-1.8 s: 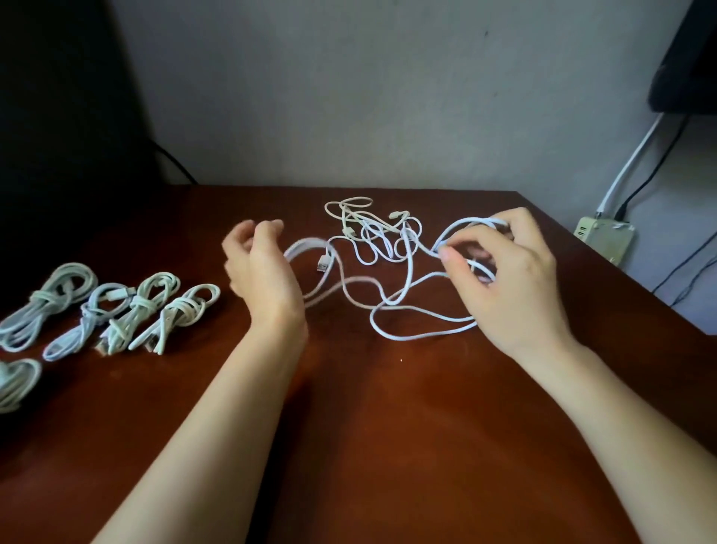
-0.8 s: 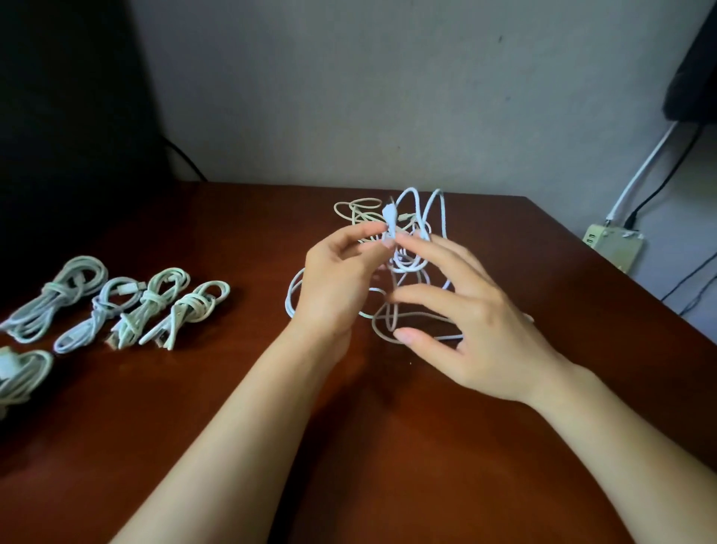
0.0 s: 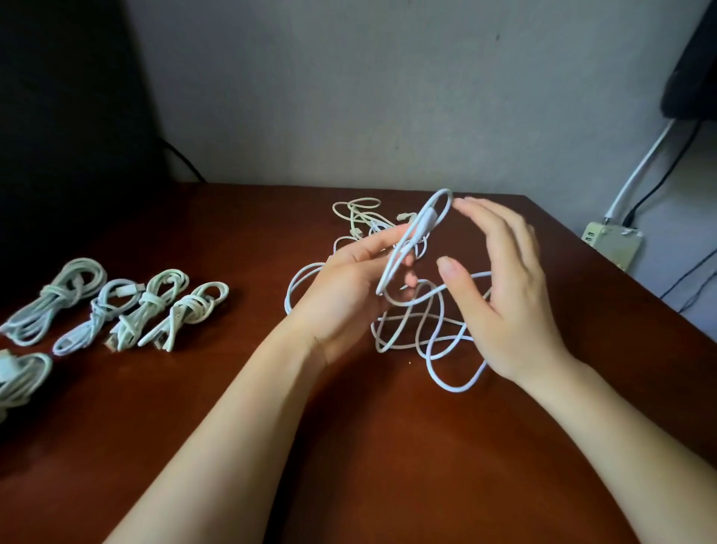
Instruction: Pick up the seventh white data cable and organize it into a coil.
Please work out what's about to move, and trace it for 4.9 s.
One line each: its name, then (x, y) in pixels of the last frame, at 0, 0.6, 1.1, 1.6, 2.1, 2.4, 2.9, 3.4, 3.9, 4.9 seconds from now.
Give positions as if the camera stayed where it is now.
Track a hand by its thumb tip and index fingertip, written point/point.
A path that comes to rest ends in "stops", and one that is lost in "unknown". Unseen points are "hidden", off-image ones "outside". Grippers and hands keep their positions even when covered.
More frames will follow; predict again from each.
long white data cable: (401, 269) (415, 280) (398, 295) (424, 283) (431, 283) (428, 283) (396, 307) (404, 314) (376, 267) (431, 292)
left hand: (407, 260)/(432, 230) (420, 278)/(433, 263) (314, 250)/(327, 238) (391, 219)/(391, 238) (398, 239)/(404, 248) (358, 204)/(364, 249) (361, 214)/(375, 249) (404, 233)/(439, 250) (305, 206)/(313, 202) (464, 346)/(477, 293)
right hand: (450, 254)/(458, 202) (448, 263)/(440, 219) (444, 256)/(442, 273) (483, 223)/(487, 256) (503, 216)/(498, 245) (495, 219)/(492, 248) (443, 249)/(451, 279) (435, 265)/(434, 282) (472, 242)/(461, 260) (470, 247)/(461, 255)

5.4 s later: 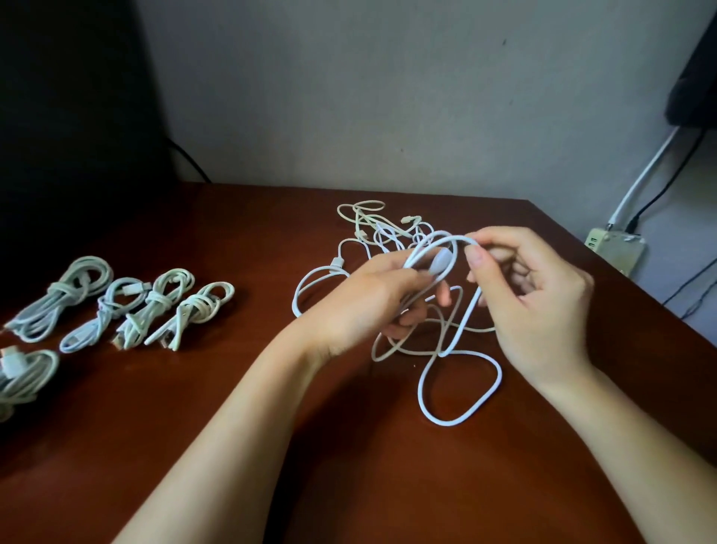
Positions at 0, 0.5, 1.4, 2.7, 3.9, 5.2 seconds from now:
long white data cable: (437, 275) (446, 280) (404, 276) (397, 305) (450, 299) (438, 290)
left hand: (440, 287)/(452, 286) (456, 270)/(449, 306) (428, 237)/(443, 241) (396, 226)/(411, 218) (437, 336)/(468, 311) (449, 274)/(462, 301)
right hand: (477, 243)/(469, 238) (482, 242)/(483, 288) (456, 255)/(439, 241) (431, 289)/(427, 295) (475, 240)/(464, 248) (454, 248)/(442, 265)

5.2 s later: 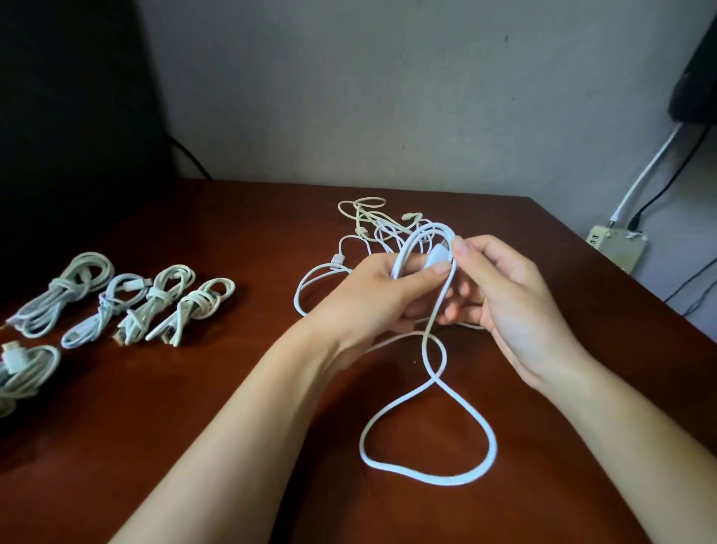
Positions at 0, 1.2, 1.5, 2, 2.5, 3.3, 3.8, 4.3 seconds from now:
long white data cable: (439, 286) (347, 274) (348, 270) (384, 281) (422, 253) (359, 233) (362, 239) (395, 258)
left hand: (450, 270)/(463, 297) (292, 201)/(297, 194) (286, 206)/(291, 197) (386, 212)/(403, 202) (469, 256)/(439, 288) (358, 275)/(392, 223) (381, 267)/(406, 236) (407, 227)/(447, 252)
right hand: (455, 244)/(443, 261) (401, 292)/(385, 297) (435, 264)/(419, 279) (464, 253)/(442, 259) (506, 229)/(484, 233) (445, 264)/(437, 248) (465, 244)/(452, 251) (436, 268)/(429, 275)

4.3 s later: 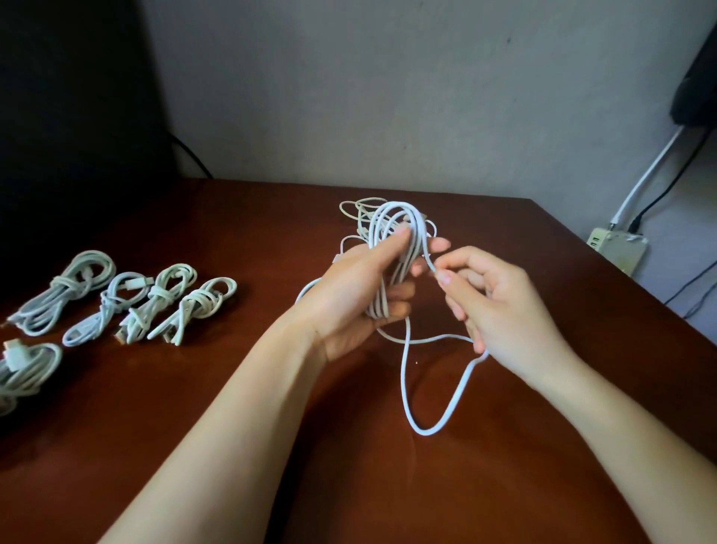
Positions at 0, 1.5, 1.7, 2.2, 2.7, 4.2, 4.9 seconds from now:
long white data cable: (398, 258) (327, 246) (338, 250) (350, 268) (423, 290) (394, 252) (406, 241)
left hand: (410, 227)/(450, 252) (277, 207)/(293, 210) (304, 208)/(317, 211) (369, 223)/(372, 232) (428, 232)/(460, 307) (397, 210)/(444, 244) (432, 255)/(446, 272)
right hand: (439, 269)/(432, 276) (436, 269)/(425, 260) (424, 281)/(409, 256) (448, 266)/(424, 273) (462, 247)/(469, 257) (455, 249)/(422, 297) (433, 263)/(422, 324)

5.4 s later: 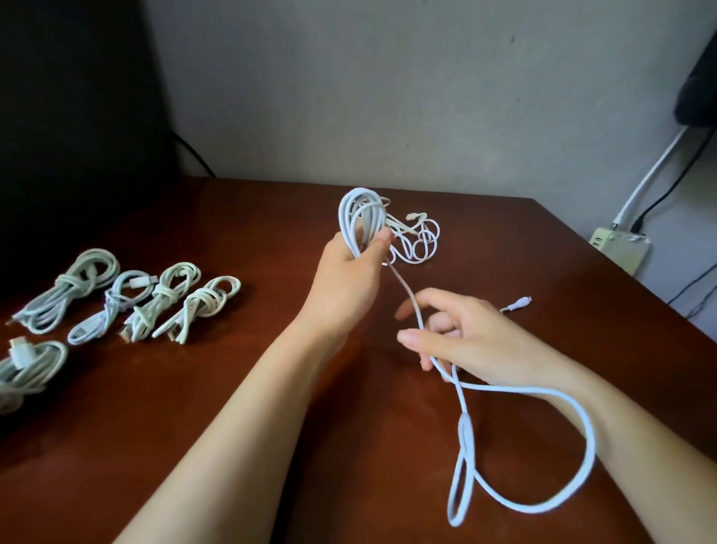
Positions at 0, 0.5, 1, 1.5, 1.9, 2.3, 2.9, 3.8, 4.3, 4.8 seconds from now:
long white data cable: (375, 236) (334, 306) (326, 247) (316, 269) (344, 250) (424, 294) (418, 285) (386, 249) (349, 237) (322, 233)
left hand: (385, 226)/(393, 244) (303, 224)/(309, 226) (319, 228)/(324, 227) (318, 234)/(323, 239) (364, 248)/(366, 261) (428, 241)/(456, 322) (439, 248)/(452, 304) (417, 220)/(451, 242) (385, 219)/(383, 228) (351, 224)/(358, 231)
right hand: (395, 332)/(396, 320) (449, 262)/(462, 289) (487, 252)/(485, 260) (400, 325)/(398, 316) (417, 295)/(404, 292) (455, 259)/(470, 259) (457, 255)/(469, 273) (456, 257)/(435, 285) (387, 348)/(401, 254) (426, 296)/(405, 276)

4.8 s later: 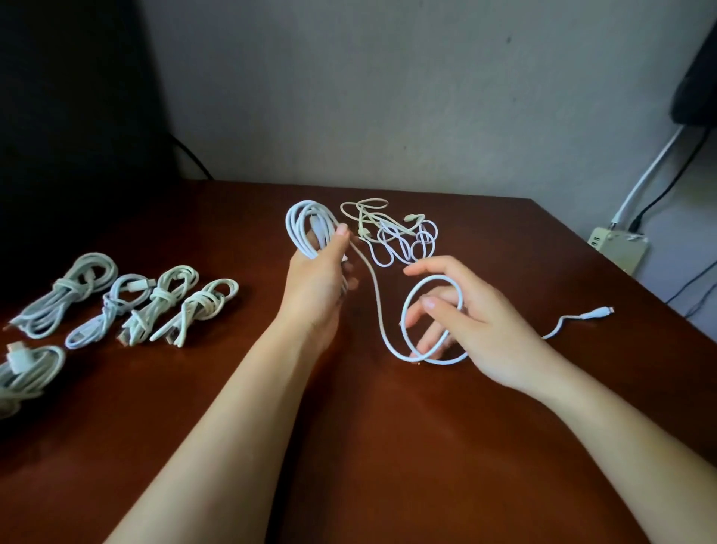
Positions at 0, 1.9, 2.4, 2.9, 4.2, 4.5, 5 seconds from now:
long white data cable: (319, 236) (376, 274) (398, 286) (421, 299) (408, 294) (406, 292) (411, 290)
left hand: (348, 226)/(355, 233) (383, 222)/(407, 275) unknown
right hand: (423, 297)/(402, 277) (432, 279)/(413, 293) unknown

